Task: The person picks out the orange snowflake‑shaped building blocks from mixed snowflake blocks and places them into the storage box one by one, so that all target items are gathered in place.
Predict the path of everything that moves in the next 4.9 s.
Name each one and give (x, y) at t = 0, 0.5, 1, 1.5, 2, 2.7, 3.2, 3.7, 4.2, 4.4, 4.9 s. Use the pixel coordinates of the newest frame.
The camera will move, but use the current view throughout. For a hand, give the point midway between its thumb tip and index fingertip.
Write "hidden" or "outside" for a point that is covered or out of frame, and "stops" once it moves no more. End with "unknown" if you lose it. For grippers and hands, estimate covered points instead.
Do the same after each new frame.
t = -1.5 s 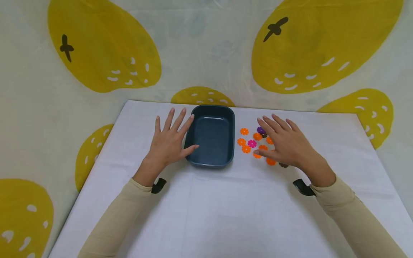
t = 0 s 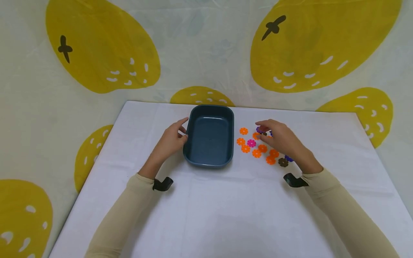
orange snowflake block: (243, 131) (243, 131) (243, 131) (243, 131) (243, 131) (244, 130) (243, 131) (244, 132) (241, 128) (239, 128) (237, 126)
right hand: (262, 132) (257, 131) (253, 130) (249, 131) (249, 131) (249, 130) (250, 131) (249, 132) (247, 128) (245, 127) (242, 126)

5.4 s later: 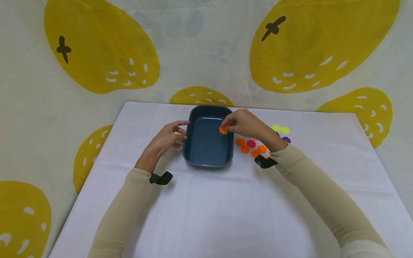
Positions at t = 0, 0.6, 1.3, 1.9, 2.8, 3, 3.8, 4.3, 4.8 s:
orange snowflake block: (223, 130) (214, 136) (206, 149) (198, 156) stops
right hand: (228, 129) (218, 135) (210, 149) (206, 157) (213, 149) (218, 146) (230, 141) (237, 139) (244, 137)

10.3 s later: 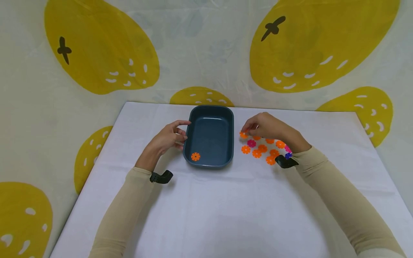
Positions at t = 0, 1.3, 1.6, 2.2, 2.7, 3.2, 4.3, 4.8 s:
orange snowflake block: (243, 135) (233, 129) (229, 131) (222, 132) (216, 135) (210, 138) (198, 145) (197, 147)
right hand: (249, 134) (238, 129) (235, 130) (226, 131) (221, 134) (213, 138) (206, 146) (208, 143)

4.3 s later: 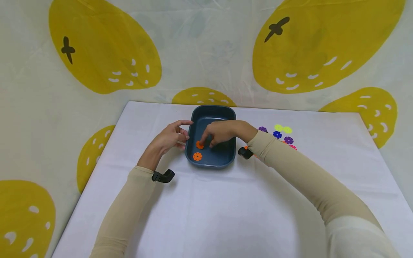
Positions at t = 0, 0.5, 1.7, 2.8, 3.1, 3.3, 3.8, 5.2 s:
right hand: (209, 147) (210, 144) (230, 138) (249, 136) (253, 137) (254, 137) (258, 137) (263, 137)

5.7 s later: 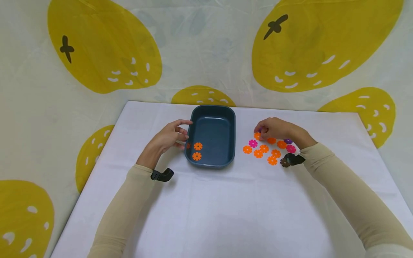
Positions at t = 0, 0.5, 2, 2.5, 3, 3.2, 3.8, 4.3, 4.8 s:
orange snowflake block: (258, 136) (258, 135) (260, 135) (261, 136) (259, 137) (257, 136) (254, 133) (249, 130) (244, 126)
right hand: (262, 137) (262, 137) (267, 135) (266, 137) (264, 137) (262, 136) (259, 133) (256, 130) (250, 128)

